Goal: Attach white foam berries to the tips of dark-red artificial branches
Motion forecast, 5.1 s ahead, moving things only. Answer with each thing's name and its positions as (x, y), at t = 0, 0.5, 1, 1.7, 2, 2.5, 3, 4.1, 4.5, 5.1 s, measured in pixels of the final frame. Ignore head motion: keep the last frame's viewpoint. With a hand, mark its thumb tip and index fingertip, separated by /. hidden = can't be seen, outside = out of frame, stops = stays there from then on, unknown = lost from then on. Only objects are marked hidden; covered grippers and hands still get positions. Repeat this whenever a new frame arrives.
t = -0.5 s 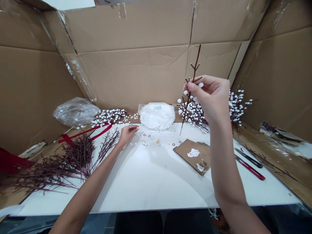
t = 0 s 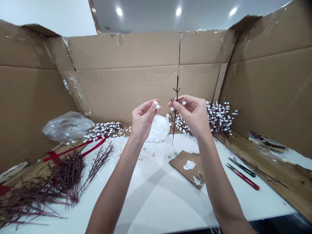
dark-red artificial branch: (175, 110) (175, 114) (173, 116) (173, 116) (172, 116) (173, 114) (174, 115) (171, 120) stops
white foam berry: (158, 107) (159, 102) (159, 104) (161, 104) (161, 104) (162, 105) (164, 105) (160, 112) stops
white foam berry: (156, 103) (156, 98) (157, 99) (157, 99) (157, 100) (159, 101) (160, 102) (162, 107) (162, 109) (163, 110)
left hand: (158, 104)/(158, 102) (158, 99)/(157, 97) (157, 100)/(157, 99) (159, 102)/(158, 101) (160, 102)/(158, 100) (162, 102)/(160, 100) (163, 103)/(161, 101) (162, 109)/(162, 108) (161, 111)/(162, 110) (162, 110)/(162, 110)
right hand: (172, 102)/(172, 105) (169, 105)/(170, 108) (167, 110)/(168, 114) (167, 110)/(167, 114) (166, 110)/(165, 113) (168, 110)/(166, 112) (169, 110)/(166, 112) (166, 115)/(165, 118) stops

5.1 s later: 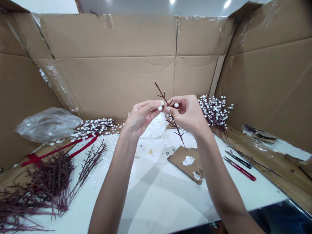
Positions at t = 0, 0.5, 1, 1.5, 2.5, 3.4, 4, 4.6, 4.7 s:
dark-red artificial branch: (172, 116) (172, 116) (171, 117) (172, 117) (170, 114) (172, 105) (177, 105) (181, 107) (182, 106)
white foam berry: (160, 108) (160, 108) (159, 109) (161, 110) (157, 109) (167, 85) (176, 85) (180, 92) (182, 90)
white foam berry: (162, 103) (163, 103) (162, 104) (164, 105) (160, 106) (171, 85) (179, 85) (183, 90) (184, 89)
left hand: (161, 103)/(162, 103) (162, 105)/(162, 105) (162, 105)/(161, 106) (164, 106)/(163, 107) (161, 105)/(159, 106) (167, 140)/(167, 134) (172, 142)/(167, 140) (176, 143)/(172, 142) (173, 144)/(172, 142)
right hand: (167, 111)/(166, 114) (167, 111)/(166, 115) (167, 112)/(166, 115) (168, 112)/(168, 116) (165, 111)/(168, 112) (171, 93)/(174, 97) (186, 84)/(186, 81) (187, 84)/(187, 86) (187, 83)/(186, 85)

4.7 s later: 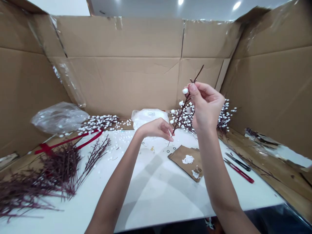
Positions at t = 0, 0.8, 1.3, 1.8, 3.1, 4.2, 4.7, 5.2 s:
dark-red artificial branch: (184, 106) (171, 116) (164, 112) (170, 114) (175, 111) (175, 112) stops
white foam berry: (184, 92) (169, 97) (171, 93) hidden hidden hidden hidden hidden
white foam berry: (187, 90) (172, 98) (169, 94) hidden hidden hidden hidden hidden
left hand: (173, 142)/(173, 140) (167, 161)/(166, 158) (163, 146)/(164, 150) (166, 151)/(167, 155) (112, 151)/(114, 151) (117, 147)/(118, 148) (117, 144)/(115, 142) (117, 147)/(117, 148)
right hand: (190, 86)/(189, 87) (176, 91)/(178, 94) (180, 89)/(178, 90) (178, 92)/(176, 93) (175, 95)/(177, 97) (173, 94)/(176, 96) (172, 96)/(175, 97) (171, 97)/(173, 98)

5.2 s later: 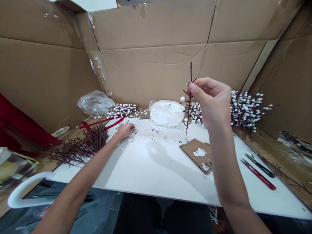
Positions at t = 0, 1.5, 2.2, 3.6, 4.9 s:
dark-red artificial branch: (190, 102) (189, 96) (191, 96) (178, 111) (186, 106)
white foam berry: hidden (180, 81) (183, 83) (178, 85) (196, 76)
white foam berry: hidden (177, 77) (180, 79) (178, 79) (179, 103)
left hand: (135, 130)/(135, 131) (178, 78)/(177, 78) (182, 80)/(180, 81) (182, 82)/(179, 79) (180, 105)/(181, 104)
right hand: (188, 86)/(191, 87) (188, 89)/(185, 89) (190, 90)/(186, 91) (183, 90)/(184, 89) (188, 83)/(188, 88)

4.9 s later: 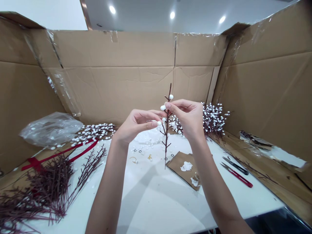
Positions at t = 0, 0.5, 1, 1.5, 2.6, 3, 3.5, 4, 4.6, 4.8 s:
dark-red artificial branch: (167, 125) (165, 129) (165, 128) (165, 125) (162, 134) (163, 135) stops
white foam berry: (162, 108) (160, 108) (163, 110) (163, 111) (156, 118) (156, 120) (157, 120) stops
white foam berry: (165, 107) (163, 107) (165, 109) (165, 109) (158, 117) (159, 119) (159, 119) stops
white foam berry: (171, 97) (169, 98) (171, 101) (172, 102) (164, 107) (164, 109) (165, 109) stops
white foam berry: (159, 124) (168, 118) (169, 120) (167, 121) (156, 105) (156, 107) (158, 107) (159, 107) stops
left hand: (160, 125)/(162, 124) (171, 119)/(171, 118) (170, 121)/(173, 121) (169, 122)/(170, 122) (156, 105)/(158, 106) (158, 109)/(158, 108) (160, 108)/(160, 109) (161, 109)/(161, 109) stops
right hand: (165, 104)/(166, 107) (164, 104)/(165, 109) (167, 105)/(169, 101) (167, 106)/(168, 99) (158, 115)/(162, 106) (158, 117)/(163, 108) (160, 115)/(164, 108) (163, 115)/(166, 108) stops

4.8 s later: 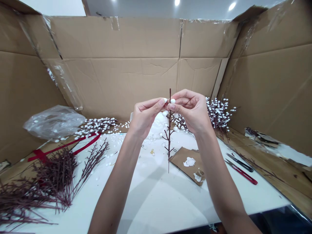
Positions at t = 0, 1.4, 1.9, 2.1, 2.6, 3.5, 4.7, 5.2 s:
dark-red artificial branch: (170, 130) (169, 128) (169, 130) (169, 130) (167, 129) (131, 109) (199, 111) hidden
white foam berry: (165, 113) (166, 112) (166, 113) (165, 113) (165, 110) (114, 96) hidden hidden
white foam berry: (167, 112) (167, 111) (167, 112) (166, 112) (166, 109) (118, 95) hidden hidden
white foam berry: (173, 101) (174, 99) (172, 100) (172, 100) (172, 98) (115, 82) hidden hidden
white foam berry: (165, 99) (167, 99) (166, 101) (166, 102) (166, 99) (110, 85) hidden hidden
left hand: (168, 102)/(169, 103) (169, 101)/(170, 102) (168, 100)/(169, 102) (169, 100)/(169, 104) (164, 94)/(169, 101) (109, 81)/(109, 88) (103, 85)/(101, 80) (18, 90)/(34, 73)
right hand: (168, 108)/(172, 102) (170, 105)/(173, 100) (169, 106)/(172, 100) (167, 106)/(171, 102) (167, 103)/(171, 100) (143, 143)/(145, 144) (192, 109)/(195, 106) (187, 139)/(187, 139)

